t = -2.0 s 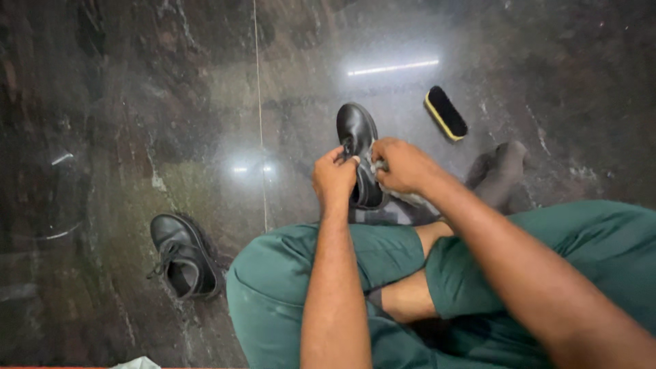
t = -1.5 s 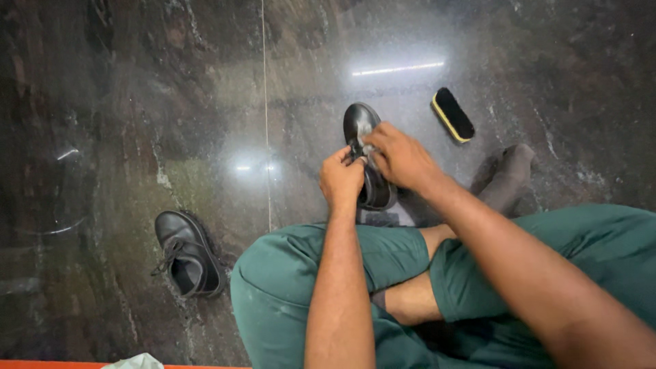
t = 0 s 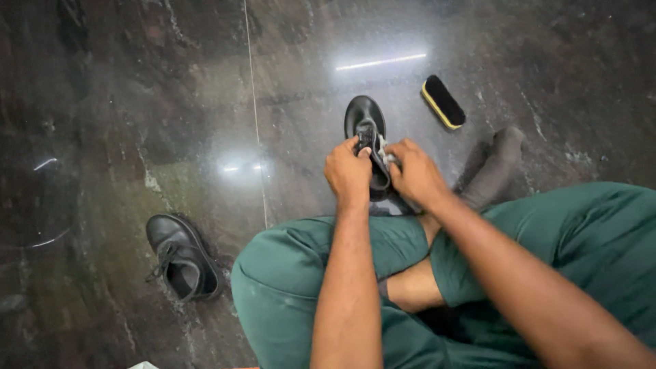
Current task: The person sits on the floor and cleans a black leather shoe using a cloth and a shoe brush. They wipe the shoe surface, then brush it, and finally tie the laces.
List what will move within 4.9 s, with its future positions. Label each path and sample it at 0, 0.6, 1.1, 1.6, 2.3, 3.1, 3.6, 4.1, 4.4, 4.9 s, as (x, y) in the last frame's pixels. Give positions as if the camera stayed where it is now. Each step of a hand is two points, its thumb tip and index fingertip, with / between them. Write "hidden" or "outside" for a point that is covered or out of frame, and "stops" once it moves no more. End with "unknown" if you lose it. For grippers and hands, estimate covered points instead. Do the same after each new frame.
black leather shoe: (370, 144) (369, 141) (371, 140) (368, 136) (364, 133) (358, 132) stops
grey-white cloth: (386, 154) (393, 158) (381, 128) (379, 135) (394, 149) (379, 146) (374, 150) (370, 143) (370, 129) (368, 128)
left hand: (368, 149)/(357, 138) (373, 152)/(367, 134) (363, 141)/(363, 129) (357, 142)/(352, 130) (355, 144)/(348, 133) (367, 161)/(359, 163) (367, 161)/(359, 164) (368, 161)/(360, 164) (368, 160)/(361, 162) (367, 159)/(362, 154)
right hand: (392, 164)/(387, 151) (394, 152)/(392, 141) (386, 132)/(382, 118) (383, 143)/(378, 130) (396, 157)/(392, 142) (384, 158)/(380, 144) (376, 145)/(370, 133) (369, 132)/(362, 114) (375, 147)/(369, 130) (387, 144)/(374, 124)

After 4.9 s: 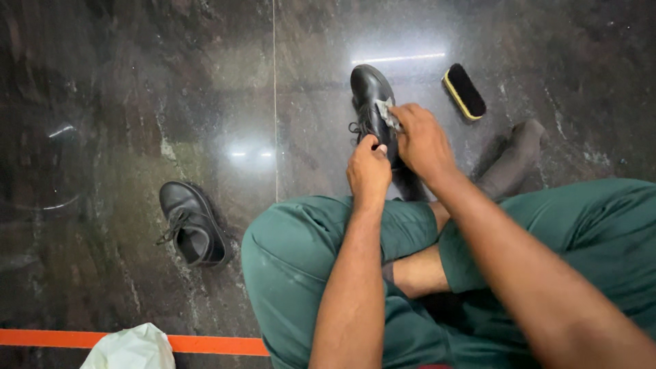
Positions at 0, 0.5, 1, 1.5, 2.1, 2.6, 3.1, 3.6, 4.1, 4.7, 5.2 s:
black leather shoe: (375, 116) (377, 115) (379, 112) (379, 112) (377, 111) (396, 107) (384, 104) (380, 110) (379, 118) (399, 125) (394, 139)
grey-white cloth: (387, 114) (395, 131) (400, 140) (400, 127) (396, 120) (422, 143) (409, 130) (412, 128) (416, 114) (432, 130) (430, 123)
left hand: (383, 147)/(378, 141) (383, 143)/(377, 139) (382, 142)/(377, 138) (385, 141)/(378, 137) (384, 141)/(379, 137) (404, 152)/(403, 143) (400, 135)/(396, 128) (402, 126)/(397, 116) (398, 123)/(396, 116) (388, 125)/(382, 120) (375, 119)/(368, 117)
right hand: (406, 132)/(394, 111) (410, 153)/(397, 130) (410, 166)/(399, 147) (410, 149)/(403, 130) (402, 139)/(397, 119) (427, 149)/(423, 128) (419, 137)/(413, 117) (422, 134)/(417, 114) (427, 137)/(419, 118) (446, 112)/(436, 97) (443, 116)/(447, 94)

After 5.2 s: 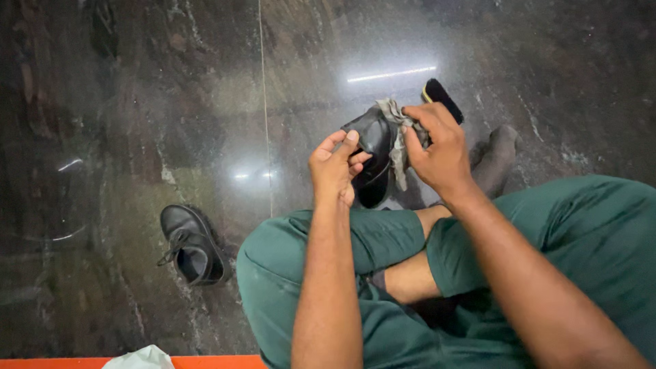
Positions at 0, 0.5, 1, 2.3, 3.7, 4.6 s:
black leather shoe: (373, 152) (367, 157) (371, 157) (379, 154) (383, 161) (375, 157)
grey-white cloth: (398, 133) (377, 125) (388, 132) (383, 107) (367, 112) (376, 128)
left hand: (353, 134)/(349, 133) (346, 136)/(346, 138) (363, 138)/(357, 138) (371, 134)/(365, 135) (372, 136)/(367, 135) (363, 136)/(356, 134)
right hand: (409, 127)/(409, 107) (386, 144)/(381, 125) (389, 139)/(388, 123) (393, 116)/(387, 103) (383, 123)/(373, 112) (389, 137)/(380, 120)

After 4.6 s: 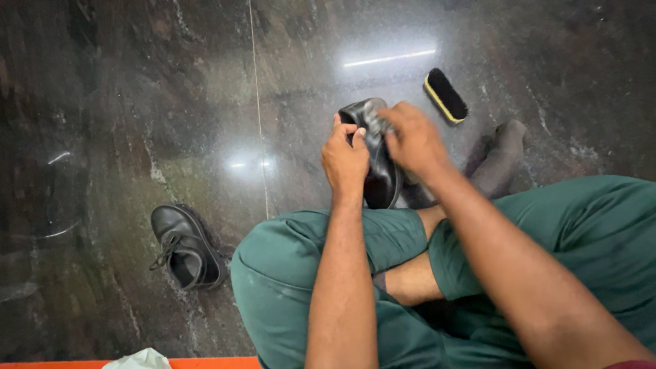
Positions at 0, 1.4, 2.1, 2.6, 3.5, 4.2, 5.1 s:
grey-white cloth: (375, 123) (393, 142) (366, 133) (374, 129) (388, 139) (382, 132) (386, 125)
left hand: (361, 131)/(354, 129) (385, 154)/(374, 140) (369, 140)/(360, 142) stops
right hand: (390, 132)/(380, 114) (396, 132)/(400, 128) (378, 140)/(378, 133) (385, 132)/(378, 123) (389, 133)/(384, 121) (387, 155)/(384, 125) (399, 132)/(389, 114)

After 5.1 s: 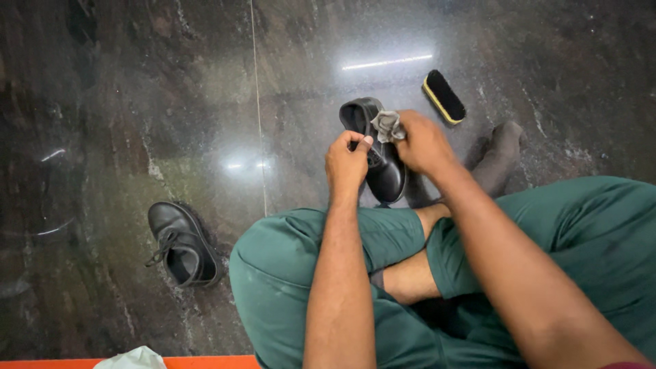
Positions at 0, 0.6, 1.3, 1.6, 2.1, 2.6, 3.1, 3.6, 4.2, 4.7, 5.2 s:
black leather shoe: (376, 151) (367, 141) (372, 143) (371, 145) (369, 143) (371, 145) (370, 156) (365, 151) (358, 147) stops
grey-white cloth: (387, 126) (382, 155) (398, 140) (386, 117) (394, 127) (388, 133) (392, 148) (392, 149) (378, 156) (391, 141) (394, 133)
left hand: (368, 139)/(361, 142) (355, 133)/(350, 138) (363, 133)/(357, 137) (362, 132)/(357, 139) (360, 133)/(354, 140) (365, 138)/(361, 133) (368, 156)/(363, 143) (363, 144)/(356, 136) (359, 139)/(349, 137) (359, 142)/(345, 143) (358, 143)/(343, 147)
right hand: (400, 134)/(390, 116) (401, 161)/(384, 144) (402, 147)/(392, 128) (398, 156)/(386, 136) (396, 153)/(391, 130) (394, 158)/(389, 130) (392, 158)/(389, 141) (390, 157)/(390, 130) (381, 171)/(369, 149) (397, 150)/(390, 126) (397, 139)/(392, 120)

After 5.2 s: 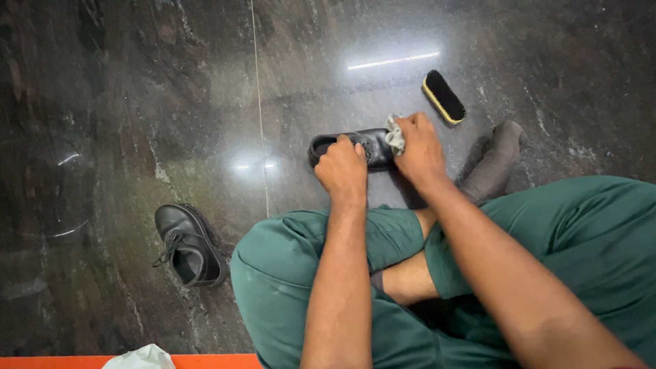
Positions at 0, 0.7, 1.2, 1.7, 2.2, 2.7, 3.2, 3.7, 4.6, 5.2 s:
black leather shoe: (361, 149) (361, 149) (362, 146) (360, 143) (361, 143) (361, 141) (364, 139) (367, 140) (371, 135) (371, 136)
grey-white cloth: (396, 135) (378, 141) (385, 137) (390, 143) (400, 137) (401, 134) (398, 131) (395, 138) (388, 135) (399, 161)
left hand: (360, 145)/(345, 149) (360, 145)/(345, 149) (360, 143)/(344, 149) (363, 156)/(346, 132) (360, 149)/(349, 131) (349, 148)/(347, 139) (354, 147)/(346, 140) (371, 156)/(355, 144) (370, 146)/(356, 147) (367, 146)/(352, 144)
right hand: (399, 141)/(394, 122) (384, 166)/(371, 144) (391, 154)/(380, 134) (398, 152)/(388, 132) (407, 144)/(398, 124) (402, 138)/(401, 121) (401, 139)/(395, 118) (399, 145)/(393, 121) (389, 147)/(386, 119) (402, 175)/(391, 162)

